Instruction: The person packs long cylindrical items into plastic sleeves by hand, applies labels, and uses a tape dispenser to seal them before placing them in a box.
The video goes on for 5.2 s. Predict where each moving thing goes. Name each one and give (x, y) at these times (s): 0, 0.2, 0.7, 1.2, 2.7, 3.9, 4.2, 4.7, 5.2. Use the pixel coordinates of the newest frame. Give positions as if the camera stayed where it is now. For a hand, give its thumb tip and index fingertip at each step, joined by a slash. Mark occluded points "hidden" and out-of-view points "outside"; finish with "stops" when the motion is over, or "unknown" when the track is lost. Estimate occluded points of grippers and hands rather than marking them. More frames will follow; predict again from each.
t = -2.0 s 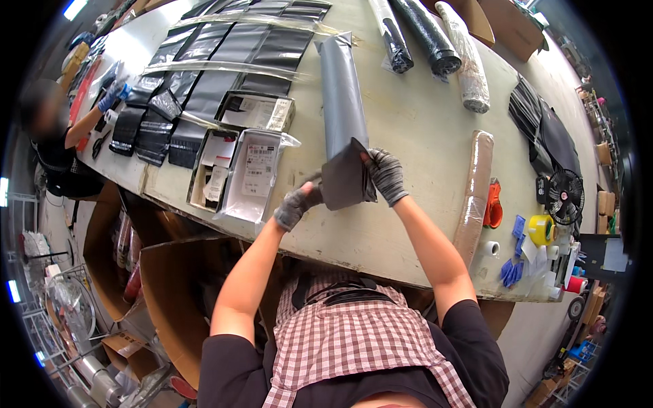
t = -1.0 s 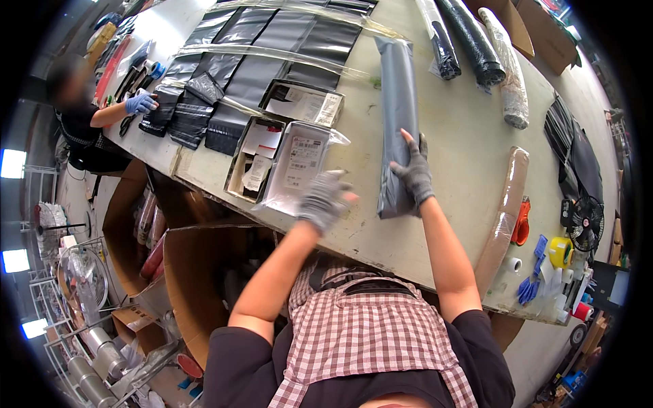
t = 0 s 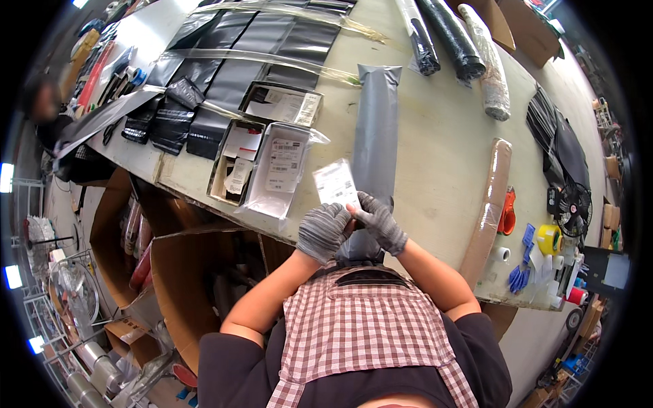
long grey wrapped parcel: (377, 153) (377, 153) (377, 153) (377, 153) (378, 155) (372, 211) (372, 211) (354, 199) (341, 193)
white shipping label: (337, 187) (358, 174) (360, 176) (357, 176) (378, 144) (375, 210) (375, 210) (350, 187) hidden
orange tape dispenser: (507, 212) (507, 212) (507, 212) (507, 212) (507, 212) (385, 307) (397, 299) (374, 307) (376, 320)
left hand: (347, 219)/(341, 213) (342, 217)/(340, 215) (347, 218)/(348, 221) (347, 218)/(348, 221) (407, 215)/(422, 198) (360, 297)/(362, 285) (301, 260)/(299, 255) (304, 256)/(328, 273) (309, 277)/(287, 255)
right hand: (357, 202)/(349, 195) (374, 196)/(367, 191) (376, 199)/(369, 194) (369, 201)/(367, 190) (386, 164)/(378, 137) (396, 323)/(394, 306) (404, 303)/(411, 296) (382, 306)/(389, 302) (387, 314)/(390, 299)

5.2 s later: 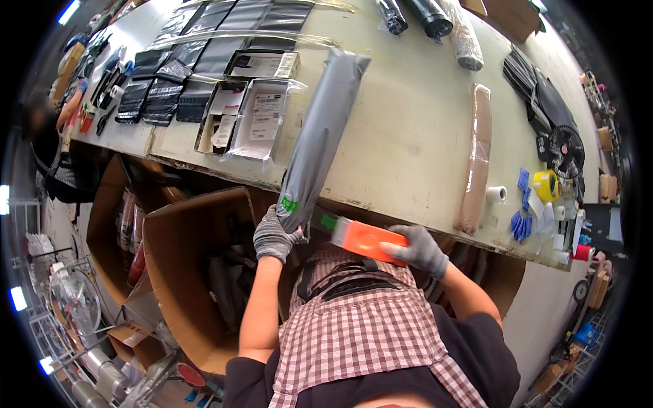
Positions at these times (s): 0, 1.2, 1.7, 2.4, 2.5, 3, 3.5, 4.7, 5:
long grey wrapped parcel: (323, 136) (291, 222) hidden hidden hidden hidden hidden hidden hidden
orange tape dispenser: (369, 241) (464, 168) stops
brown roll in clear film: (477, 157) (476, 160) (406, 135) (437, 128) (437, 128) (437, 128) (437, 128) (364, 139) (347, 151)
grey plastic mailing sleeve: (217, 53) (217, 53) (217, 53) (224, 43) (218, 46) (160, 147) (357, 69) (343, 37) (339, 40)
left hand: (299, 228)/(275, 206) (236, 292)/(216, 279) (230, 206)/(220, 193) (185, 101)/(188, 94) (164, 116)/(165, 104) (157, 276)/(154, 272) (345, 165)/(353, 152) (327, 94)/(321, 91) (325, 114)/(321, 110)
right hand: (383, 247)/(384, 236) (460, 180)/(484, 165) (404, 175)/(422, 142) (391, 141)/(380, 122) (328, 134)/(315, 124) (183, 100)/(184, 104) (386, 74)/(405, 58) (368, 178)/(375, 143) (362, 110)/(364, 112)

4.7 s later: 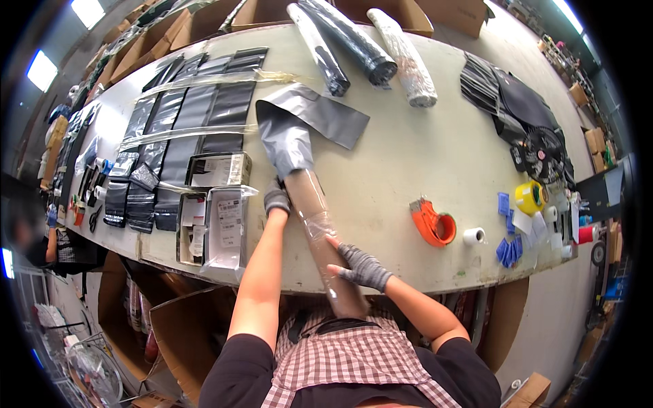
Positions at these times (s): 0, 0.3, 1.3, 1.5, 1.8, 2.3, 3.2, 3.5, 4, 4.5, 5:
grey plastic mailing sleeve: (288, 117) (282, 126) (279, 166) (292, 169) (295, 164) (293, 167) (293, 167) (294, 169) (293, 170) (295, 174) (288, 183)
small paper insert: hidden hidden hidden hidden (201, 237) (207, 234) (294, 260) (330, 268) hidden hidden hidden
left hand: (286, 180)/(281, 177) (287, 201)/(285, 197) (316, 268)/(311, 264) (309, 273)/(307, 271) (285, 274)/(279, 271) (210, 243)/(202, 239) (198, 229)/(195, 229) (297, 253)/(296, 246) (319, 271)/(320, 265) (332, 266)/(327, 260) (277, 348)/(278, 343)
right hand: (333, 267)/(334, 231) (320, 192)/(325, 191) (305, 225)/(310, 210) (311, 252)/(314, 231) (308, 238)/(312, 222) (333, 275)/(327, 269) (311, 273)/(311, 276) (337, 277)/(341, 285) (333, 259)/(341, 250) (337, 256)/(332, 267) (339, 239)/(335, 230)

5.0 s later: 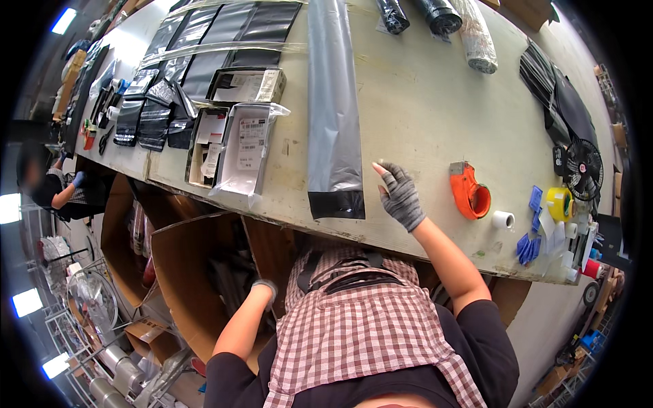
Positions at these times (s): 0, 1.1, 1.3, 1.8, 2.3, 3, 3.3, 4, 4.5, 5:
grey plastic mailing sleeve: (333, 107) (353, 115) (352, 116) (357, 127) (348, 123) (345, 111) (345, 111) (345, 111) (345, 111) (354, 122)
white shipping label: (250, 143) (250, 143) (250, 143) (262, 133) (262, 136) (347, 154) (348, 155) (343, 166) (372, 142) (357, 133)
left hand: (276, 283)/(278, 277) (329, 164)/(319, 160) (360, 191)/(349, 154) (265, 162)/(269, 139) (260, 153)/(260, 145) (314, 188)/(317, 194) (316, 189)/(319, 194) (331, 198)/(329, 199) (249, 261)/(239, 254) (364, 143)/(355, 104)
right hand: (374, 181)/(371, 170) (372, 159)/(375, 170) (388, 156)/(393, 144) (354, 178)/(380, 155) (328, 203)/(325, 189) (346, 174)/(341, 164) (343, 176)/(342, 160) (338, 196)/(339, 193) (394, 156)/(374, 145) (376, 198)/(368, 179)

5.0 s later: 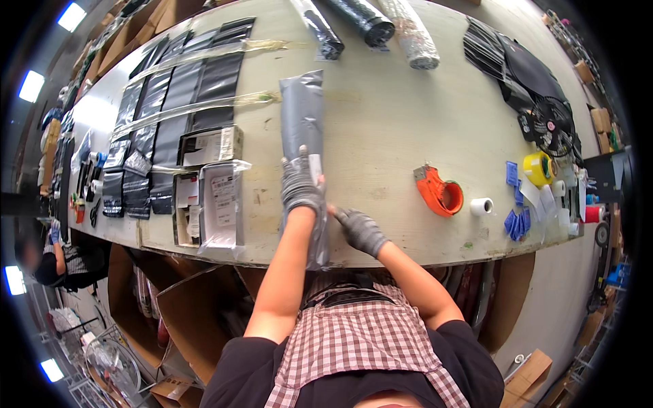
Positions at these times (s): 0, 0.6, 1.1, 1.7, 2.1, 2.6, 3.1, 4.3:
orange tape dispenser: (438, 191) (349, 275) (367, 293) (301, 291) (340, 309) (397, 266) (433, 199) (466, 173)
grey plastic mailing sleeve: (304, 161) (305, 215) (313, 215) (290, 198) (288, 202) (292, 206) (265, 275) hidden
white shipping label: (313, 168) (302, 235) (313, 224) (271, 207) (281, 215) (296, 227) hidden hidden
left hand: (318, 178)/(299, 145) (305, 269)/(326, 263) (257, 279)/(258, 281) (261, 276)/(278, 269) (282, 294)/(255, 276) (288, 289)/(254, 266) (253, 342)/(228, 336) (354, 273)/(366, 266)
right hand: (345, 224)/(332, 209) (367, 296)/(373, 271) (375, 301)/(381, 285) (307, 293)/(318, 280) (353, 312)/(359, 301) (409, 266)/(411, 261) (422, 216)/(439, 202) (433, 275)/(438, 261)

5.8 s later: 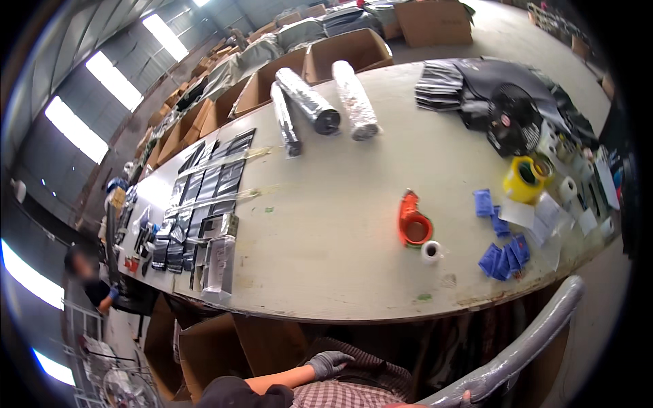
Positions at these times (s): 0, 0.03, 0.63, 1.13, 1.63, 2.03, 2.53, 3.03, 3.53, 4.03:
grey roll in clear film: (515, 357) (519, 350) (322, 243) (323, 231) (248, 229) (248, 229) (248, 229) (277, 238) (306, 285) (284, 282)
grey plastic mailing sleeve: (204, 204) (204, 204) (204, 204) (209, 224) (199, 227) (187, 244) (164, 295) (258, 238) (269, 193) (261, 185)
left hand: (344, 365)/(350, 358) (342, 362)/(349, 356) (188, 271)/(188, 266) (204, 256)/(203, 252) (183, 267)/(182, 264) (172, 281)/(171, 278) (186, 381)/(190, 381) (293, 287)/(296, 272) (291, 229)/(291, 222) (273, 224)/(269, 215)
right hand: (483, 367)/(508, 358) (478, 368)/(505, 359) (341, 286)/(347, 246) (347, 263)/(339, 229) (212, 281)/(207, 277) (185, 264)/(195, 272) (164, 260)/(165, 258) (302, 231)/(306, 194) (343, 347)/(349, 308) (309, 329)/(321, 290)

